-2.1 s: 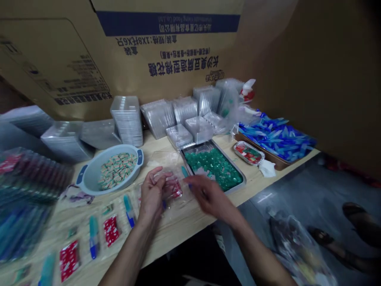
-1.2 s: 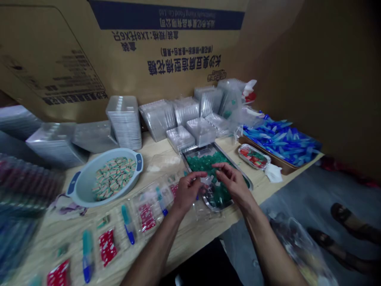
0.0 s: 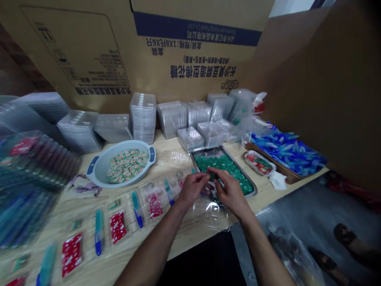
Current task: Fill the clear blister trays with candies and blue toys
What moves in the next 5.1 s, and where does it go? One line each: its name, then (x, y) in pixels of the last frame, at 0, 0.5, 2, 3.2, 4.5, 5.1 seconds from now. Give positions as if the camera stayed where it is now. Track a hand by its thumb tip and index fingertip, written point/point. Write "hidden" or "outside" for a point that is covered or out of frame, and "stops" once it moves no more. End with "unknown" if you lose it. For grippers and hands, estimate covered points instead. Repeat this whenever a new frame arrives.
clear plastic blister tray: (208, 203) (206, 197) (216, 191) (208, 186) (204, 172) (203, 177)
left hand: (212, 175)/(214, 179) (209, 176)/(210, 180) (209, 178)/(213, 178) (206, 173)/(199, 159) (198, 165)/(194, 160) (202, 171)/(200, 164)
right hand: (217, 182)/(207, 169) (214, 181)/(211, 173) (215, 177)/(213, 176) (214, 173)/(209, 168) (220, 167)/(216, 165) (209, 168)/(206, 165)

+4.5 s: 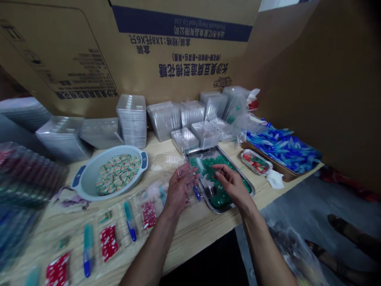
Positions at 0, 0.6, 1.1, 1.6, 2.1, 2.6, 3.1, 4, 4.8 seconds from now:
clear plastic blister tray: (199, 178) (199, 183) (199, 182) (198, 182) (199, 186) (191, 178) (194, 177) (193, 180) (194, 184)
left hand: (193, 171)/(189, 166) (198, 177)/(195, 168) (196, 178)/(194, 169) (197, 180)/(196, 170) (200, 182)/(198, 172) (191, 174)/(188, 167) (191, 175)/(189, 168) (193, 176)/(191, 168) (193, 178)/(192, 169)
right hand: (215, 172)/(212, 169) (205, 174)/(201, 170) (210, 175)/(208, 171) (209, 178)/(206, 174) (208, 181)/(204, 179) (216, 174)/(215, 170) (219, 172)/(214, 167) (206, 177)/(200, 172) (206, 182)/(196, 179)

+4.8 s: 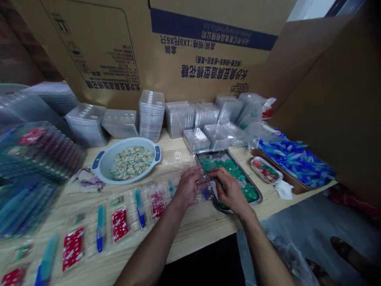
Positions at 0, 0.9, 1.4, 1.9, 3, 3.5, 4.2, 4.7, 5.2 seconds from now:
clear plastic blister tray: (205, 181) (205, 180) (205, 179) (206, 177) (206, 174) (206, 176) (204, 176) (209, 178) (209, 192)
left hand: (204, 175)/(202, 167) (204, 175)/(202, 166) (204, 173)/(203, 165) (201, 170)/(198, 162) (204, 169)/(198, 162) (209, 174)/(204, 167) (205, 174)/(200, 168) (201, 179)/(195, 161) (207, 175)/(208, 173)
right hand: (217, 181)/(208, 177) (220, 179)/(215, 175) (213, 178)/(211, 174) (220, 175)/(217, 168) (223, 174)/(221, 172) (212, 171)/(211, 171) (208, 175)/(209, 174) (217, 174)/(217, 171) (210, 176)/(209, 175)

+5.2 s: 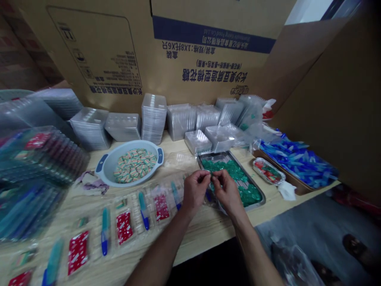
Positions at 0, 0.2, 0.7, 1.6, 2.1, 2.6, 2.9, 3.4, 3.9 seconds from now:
clear plastic blister tray: (213, 193) (213, 193) (215, 190) (210, 190) (222, 186) (212, 183) (208, 181) (207, 181) (206, 178)
left hand: (210, 177)/(212, 174) (209, 178)/(212, 177) (210, 180)/(212, 180) (211, 178)/(210, 175) (193, 173)/(197, 169) (205, 177)/(203, 167) (206, 172)/(201, 166) (203, 172)/(200, 165) (207, 172)/(202, 163)
right hand: (213, 177)/(213, 177) (214, 178)/(212, 180) (222, 176)/(219, 176) (215, 176)/(212, 177) (231, 182)/(232, 182) (225, 183)/(224, 183) (223, 185)/(219, 181) (216, 187)/(211, 180) (216, 185)/(213, 181)

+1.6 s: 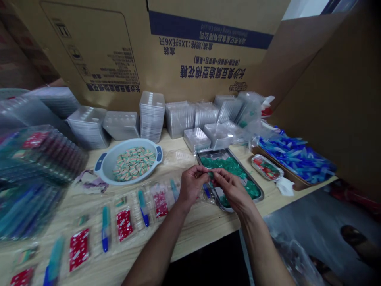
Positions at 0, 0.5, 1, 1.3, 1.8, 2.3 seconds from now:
clear plastic blister tray: (208, 187) (221, 183) (211, 180) (207, 178) (205, 178) (204, 175)
left hand: (210, 175)/(209, 171) (191, 171)/(196, 167) (204, 174)/(201, 165) (205, 170)/(200, 163) (202, 169)/(199, 162) (206, 169)/(201, 160)
right hand: (213, 173)/(210, 173) (230, 178)/(231, 179) (223, 179)/(223, 180) (221, 182)/(217, 178) (215, 183)/(209, 177) (215, 182)/(212, 178)

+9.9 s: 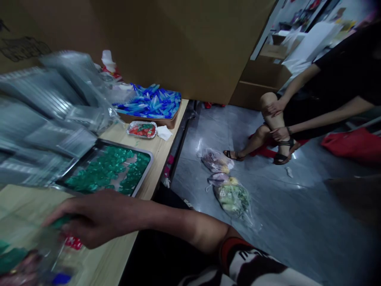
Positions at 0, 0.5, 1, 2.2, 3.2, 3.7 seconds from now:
clear plastic blister tray: hidden hidden (3, 275) outside outside (21, 275)
green candy: hidden hidden (7, 247) outside outside (9, 268)
green candy: hidden hidden (26, 251) outside outside (29, 272)
right hand: (59, 238)/(44, 233) (41, 269)/(37, 247) (66, 234)/(53, 231) outside (40, 285)/outside unknown

